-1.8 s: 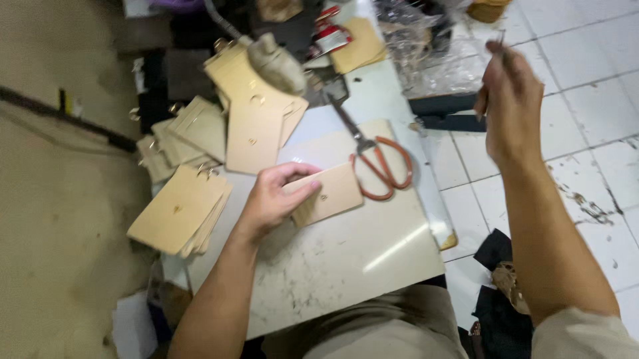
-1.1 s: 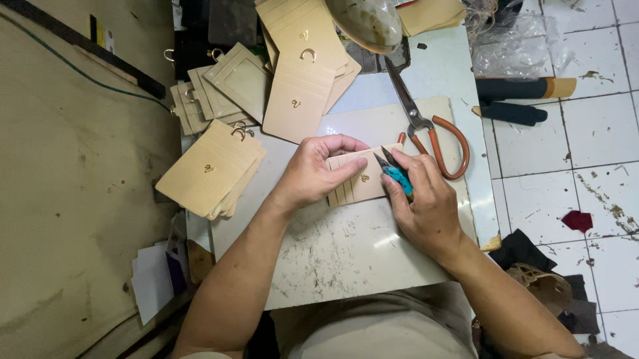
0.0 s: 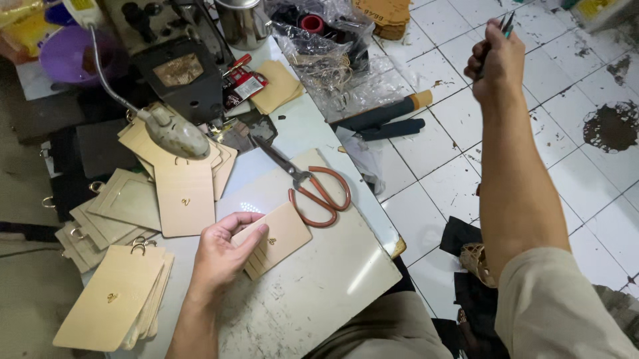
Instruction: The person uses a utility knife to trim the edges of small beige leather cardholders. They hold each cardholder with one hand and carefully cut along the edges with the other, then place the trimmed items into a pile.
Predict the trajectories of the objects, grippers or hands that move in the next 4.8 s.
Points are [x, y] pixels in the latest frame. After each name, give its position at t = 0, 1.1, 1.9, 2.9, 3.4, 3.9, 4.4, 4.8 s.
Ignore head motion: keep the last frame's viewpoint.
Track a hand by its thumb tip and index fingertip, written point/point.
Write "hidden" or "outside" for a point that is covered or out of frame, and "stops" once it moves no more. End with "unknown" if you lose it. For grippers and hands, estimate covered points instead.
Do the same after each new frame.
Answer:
teal thread snips: [506, 28] [288, 56] [209, 14] [293, 221] stops
right hand: [490, 31]/[490, 29] [290, 64]/[271, 36] [232, 25]/outside [285, 226]/[273, 196] [282, 229]/[276, 205] [282, 228]/[278, 204] [282, 228]/[278, 205] [287, 226]/[285, 203]

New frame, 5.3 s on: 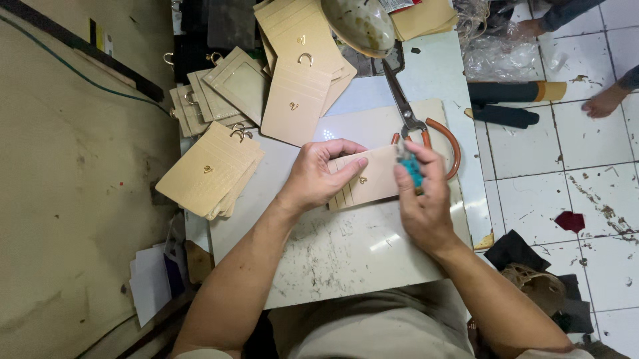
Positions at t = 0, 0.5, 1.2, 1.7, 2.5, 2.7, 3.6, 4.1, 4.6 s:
teal thread snips: [409, 168] [397, 176] [397, 174] [395, 175] [398, 177] [419, 172] [402, 178] stops
right hand: [400, 168]/[405, 143] [385, 174]/[392, 152] [387, 173]/[397, 151] [385, 172]/[394, 150] [384, 174]/[393, 153] [406, 169]/[420, 147] [390, 174]/[399, 153] [394, 172]/[404, 151] [389, 175]/[398, 154]

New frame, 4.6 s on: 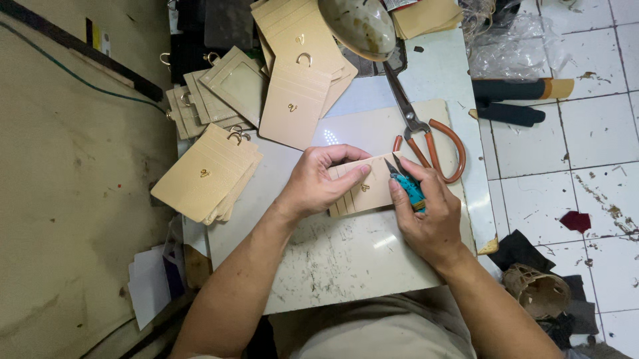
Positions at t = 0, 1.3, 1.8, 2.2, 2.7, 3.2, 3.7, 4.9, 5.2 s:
teal thread snips: [406, 182] [403, 183] [413, 186] [410, 183] [409, 184] [403, 188] [400, 185] [415, 162] [422, 152]
left hand: [366, 167]/[373, 158] [367, 170]/[374, 161] [365, 168]/[372, 159] [367, 169]/[374, 161] [367, 170]/[374, 161] [366, 170]/[374, 161] [367, 171]/[375, 163] [360, 153]/[365, 157] [331, 147]/[326, 176]
right hand: [391, 180]/[400, 157] [390, 179]/[400, 158] [399, 181]/[411, 159] [397, 178]/[408, 156] [396, 180]/[405, 160] [389, 185]/[396, 163] [387, 181]/[395, 161] [392, 158]/[394, 166] [400, 147]/[401, 156]

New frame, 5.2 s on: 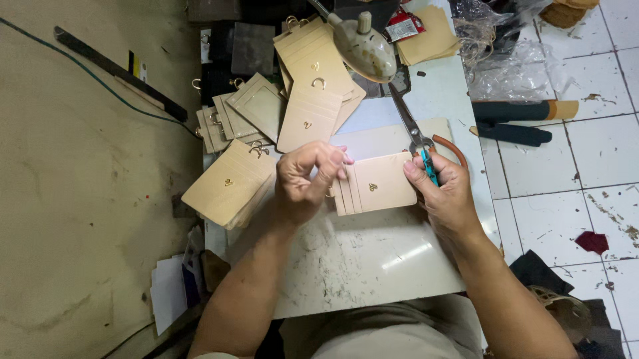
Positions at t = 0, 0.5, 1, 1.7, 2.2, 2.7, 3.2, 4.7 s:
beige leather cardholder: [374, 184] [370, 195] stops
teal thread snips: [427, 165] [410, 179] [417, 178] [399, 188] [399, 188] [415, 188] [403, 190] [408, 190]
left hand: [344, 157]/[339, 183] [372, 166]/[371, 172] [370, 179]/[375, 176] [368, 179]/[374, 177] [371, 181]/[376, 178] [371, 182]/[377, 179] [372, 180]/[378, 177] [372, 179]/[382, 173]
right hand: [406, 160]/[408, 168] [386, 178]/[390, 186] [394, 178]/[401, 161] [386, 187]/[391, 160] [387, 187]/[391, 161] [400, 184]/[406, 159] [391, 188]/[396, 163] [394, 188]/[401, 161]

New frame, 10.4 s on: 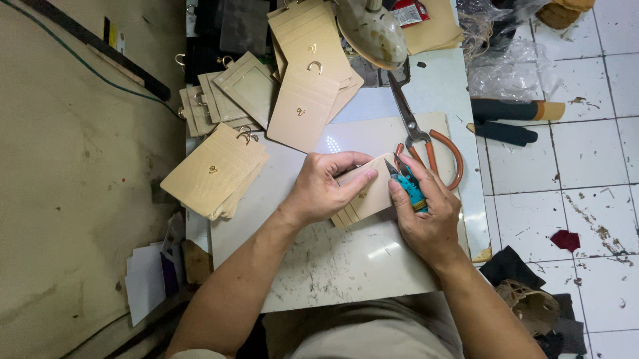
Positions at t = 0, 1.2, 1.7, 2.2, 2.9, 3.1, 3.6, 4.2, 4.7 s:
beige leather cardholder: [363, 193] [366, 193] [368, 192] [369, 191] [376, 187] [377, 188] [379, 186] [386, 189] [386, 191]
teal thread snips: [407, 185] [418, 183] [425, 178] [426, 177] [429, 178] [432, 178] [417, 188] [406, 184] [405, 183]
left hand: [373, 173]/[382, 163] [366, 155]/[369, 157] [364, 160]/[365, 162] [363, 161]/[362, 157] [356, 158]/[355, 162] [335, 136]/[336, 138] [374, 165]/[383, 160] [378, 169]/[387, 161] [379, 170]/[387, 159]
right hand: [393, 180]/[403, 155] [393, 177]/[395, 181] [399, 174]/[402, 181] [402, 173]/[405, 179] [405, 173]/[407, 177] [408, 173]/[410, 177] [402, 182]/[417, 154] [393, 178]/[404, 151] [391, 176]/[402, 151]

